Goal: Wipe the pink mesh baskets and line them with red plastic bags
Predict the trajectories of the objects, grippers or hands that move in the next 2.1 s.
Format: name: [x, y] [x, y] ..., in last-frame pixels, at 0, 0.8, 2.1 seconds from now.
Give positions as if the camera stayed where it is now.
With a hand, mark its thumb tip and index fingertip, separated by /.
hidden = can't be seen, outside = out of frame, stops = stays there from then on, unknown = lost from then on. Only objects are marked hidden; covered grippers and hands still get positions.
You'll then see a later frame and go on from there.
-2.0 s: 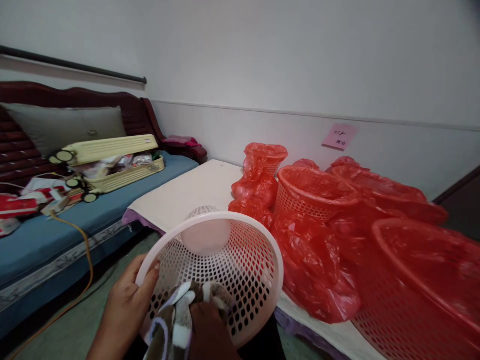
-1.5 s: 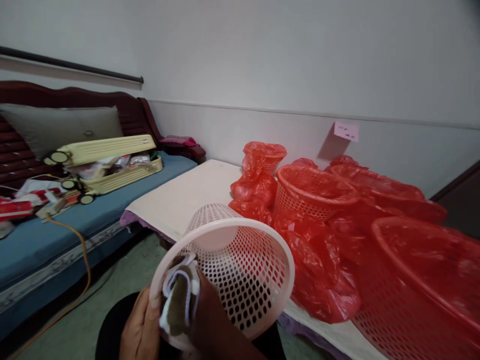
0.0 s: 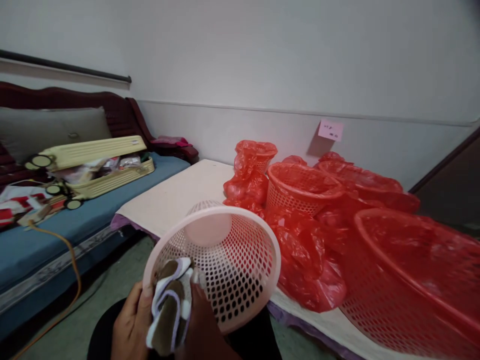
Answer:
light pink mesh basket: [214, 262] [220, 264] [210, 274]
brown and white striped cloth: [171, 303] hidden [193, 265]
left hand: [153, 284]/[159, 279] [157, 274]/[164, 263] [149, 293]/[147, 286]

